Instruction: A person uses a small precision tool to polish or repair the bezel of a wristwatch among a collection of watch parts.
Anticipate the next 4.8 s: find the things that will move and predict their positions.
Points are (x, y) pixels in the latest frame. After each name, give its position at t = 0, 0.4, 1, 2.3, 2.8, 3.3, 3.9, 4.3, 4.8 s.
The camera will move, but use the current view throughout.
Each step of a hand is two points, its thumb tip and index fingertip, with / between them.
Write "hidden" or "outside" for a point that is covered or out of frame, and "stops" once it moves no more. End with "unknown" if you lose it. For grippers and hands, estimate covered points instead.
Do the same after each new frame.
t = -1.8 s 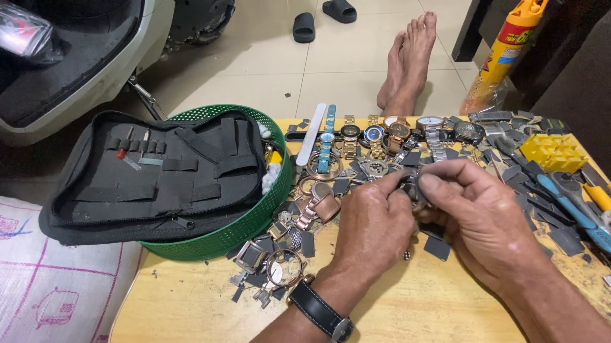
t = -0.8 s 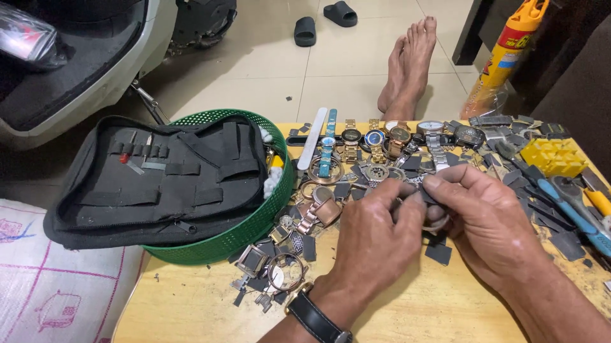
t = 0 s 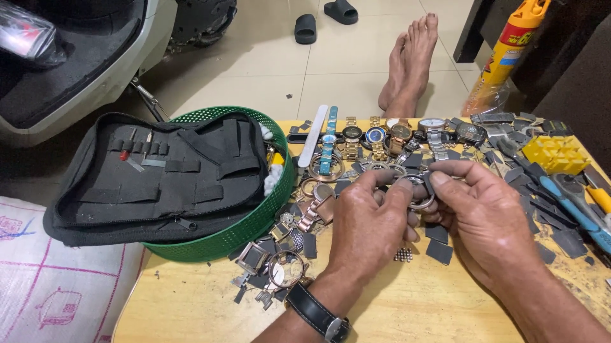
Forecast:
round metal watch case: (415, 191) (402, 182) (413, 189) (411, 189) (420, 191) (431, 185) (410, 178) (420, 184) (424, 189)
small dark sandpaper piece: (429, 183) (422, 190) (432, 192) (427, 185) (431, 177) (446, 173) (418, 195) (431, 180) (435, 179)
left hand: (408, 187)/(404, 180) (397, 179)/(385, 170) (405, 189)/(405, 178) (400, 185)/(403, 185) (404, 187)/(411, 182) (410, 181)/(411, 188) (399, 176)/(410, 192) (420, 185)/(421, 208) (409, 188)/(402, 173)
right hand: (440, 182)/(434, 165) (438, 188)/(432, 173) (440, 185)/(428, 169) (437, 181)/(439, 165) (439, 175)/(435, 169) (458, 168)/(448, 165) (432, 189)/(431, 169) (444, 175)/(438, 170) (447, 176)/(442, 161)

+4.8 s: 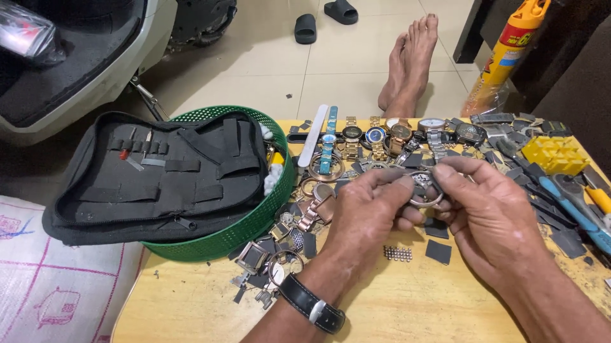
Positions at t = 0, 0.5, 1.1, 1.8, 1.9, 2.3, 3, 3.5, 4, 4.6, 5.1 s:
round metal watch case: (424, 189) (425, 189) (416, 182) (414, 181) (414, 180) (425, 188) (414, 184) (428, 191) (425, 189) (413, 182) (408, 178)
small dark sandpaper piece: (434, 178) (437, 182) (422, 196) (420, 190) (416, 192) (442, 181) (426, 183) (433, 181) (442, 178) (432, 178) (413, 186)
left hand: (409, 187)/(402, 172) (409, 184)/(403, 182) (399, 180)/(404, 174) (402, 178)/(400, 178) (401, 177)/(399, 176) (409, 181)/(419, 181) (397, 176)/(400, 174) (411, 187)/(415, 177) (410, 187)/(409, 177) (401, 180)/(396, 169) (397, 178)/(389, 157)
right hand: (447, 175)/(441, 160) (449, 179)/(446, 160) (438, 188)/(435, 163) (436, 183)/(437, 160) (433, 185)/(442, 158) (451, 175)/(442, 166) (439, 182)/(438, 165) (451, 172)/(430, 160) (454, 170)/(444, 166) (446, 180)/(440, 168) (430, 187)/(427, 168)

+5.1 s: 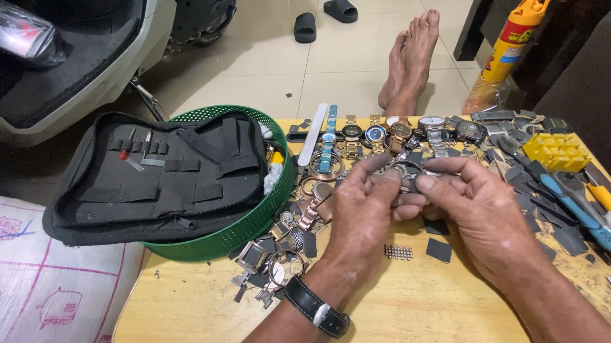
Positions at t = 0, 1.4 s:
small dark sandpaper piece: (413, 185) (442, 178)
left hand: (397, 176)/(389, 155) (410, 184)/(402, 169)
right hand: (430, 186)/(427, 167) (451, 173)/(438, 167)

